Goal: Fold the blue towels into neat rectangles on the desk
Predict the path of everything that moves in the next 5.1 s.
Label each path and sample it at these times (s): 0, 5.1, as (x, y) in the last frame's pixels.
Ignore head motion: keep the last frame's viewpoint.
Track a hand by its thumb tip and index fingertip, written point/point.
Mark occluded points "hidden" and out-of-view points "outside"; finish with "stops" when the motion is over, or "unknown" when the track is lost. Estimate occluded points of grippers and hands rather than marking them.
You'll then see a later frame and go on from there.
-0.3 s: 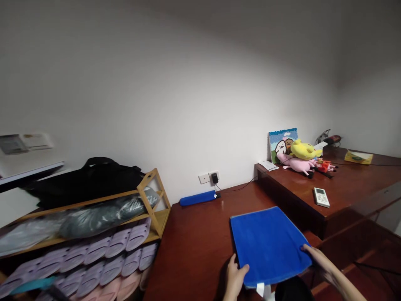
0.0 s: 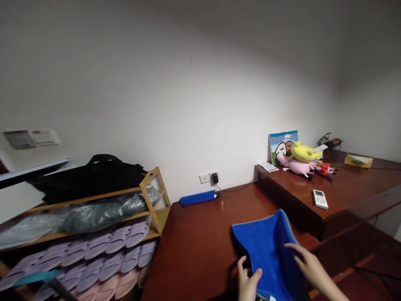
stack of blue towels with green edging: (268, 255) (252, 247)
left hand: (260, 266)/(248, 255) (176, 259)/(179, 248)
right hand: (292, 256)/(285, 246) (260, 249)/(244, 227)

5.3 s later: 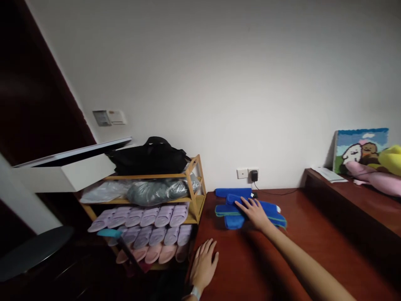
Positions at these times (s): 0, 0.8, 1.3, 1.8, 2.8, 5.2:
stack of blue towels with green edging: (248, 214) (229, 205) stops
large blue towel with white tag: (233, 191) (233, 191) (230, 193) (234, 186) (235, 269) (271, 232)
right hand: (250, 221)/(237, 204) (238, 200)/(238, 198) (245, 189)/(245, 188) (254, 185)/(255, 183) (267, 294)/(265, 283) (398, 251)/(380, 242)

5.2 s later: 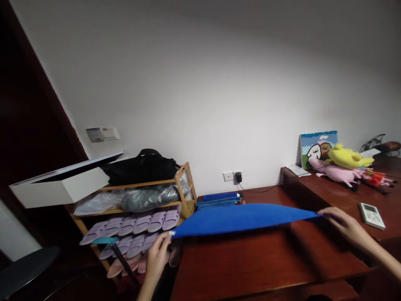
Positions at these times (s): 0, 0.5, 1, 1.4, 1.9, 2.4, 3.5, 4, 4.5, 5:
large blue towel with white tag: (244, 218) (248, 249) (249, 253) (251, 255) (254, 251) (254, 252) (254, 251) (253, 250) (254, 256) (254, 249)
right hand: (325, 217)/(319, 215) (321, 267)/(319, 267) (319, 259)/(317, 257) (284, 228)/(283, 221) (284, 226)/(286, 219) (229, 232)/(229, 222) (249, 223)/(249, 214) (264, 225)/(265, 217) (290, 223)/(291, 216) (214, 237)/(216, 228)

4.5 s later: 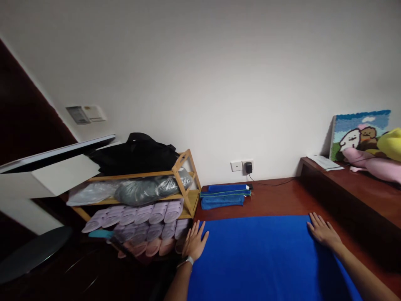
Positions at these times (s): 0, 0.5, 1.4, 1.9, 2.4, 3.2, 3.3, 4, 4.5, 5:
right hand: (310, 224)/(310, 215) (220, 237)/(222, 224) (304, 223)/(302, 213) (227, 235)/(228, 222) (299, 225)/(299, 215) (287, 220)/(289, 210) (261, 224)/(261, 214) (301, 225)/(300, 215) (311, 225)/(311, 216) (227, 232)/(229, 220)

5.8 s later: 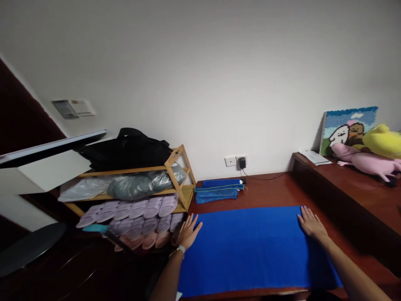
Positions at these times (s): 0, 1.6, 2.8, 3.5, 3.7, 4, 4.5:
left hand: (200, 224)/(197, 215) (202, 269)/(201, 250) (192, 264)/(193, 249) (202, 227)/(199, 217) stops

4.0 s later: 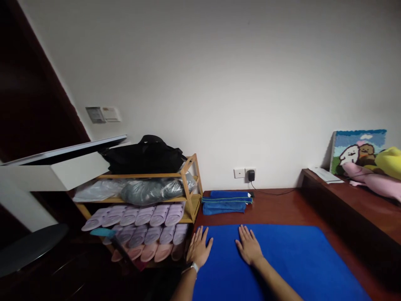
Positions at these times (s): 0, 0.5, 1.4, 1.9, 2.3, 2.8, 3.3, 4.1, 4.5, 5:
right hand: (236, 239)/(238, 227) (310, 234)/(314, 226) (228, 242)/(230, 229) (309, 238)/(309, 227) (312, 236)/(312, 226) (233, 242)/(234, 229) (286, 236)/(286, 226) (305, 232)/(308, 226) (227, 243)/(228, 230) (309, 238)/(310, 229)

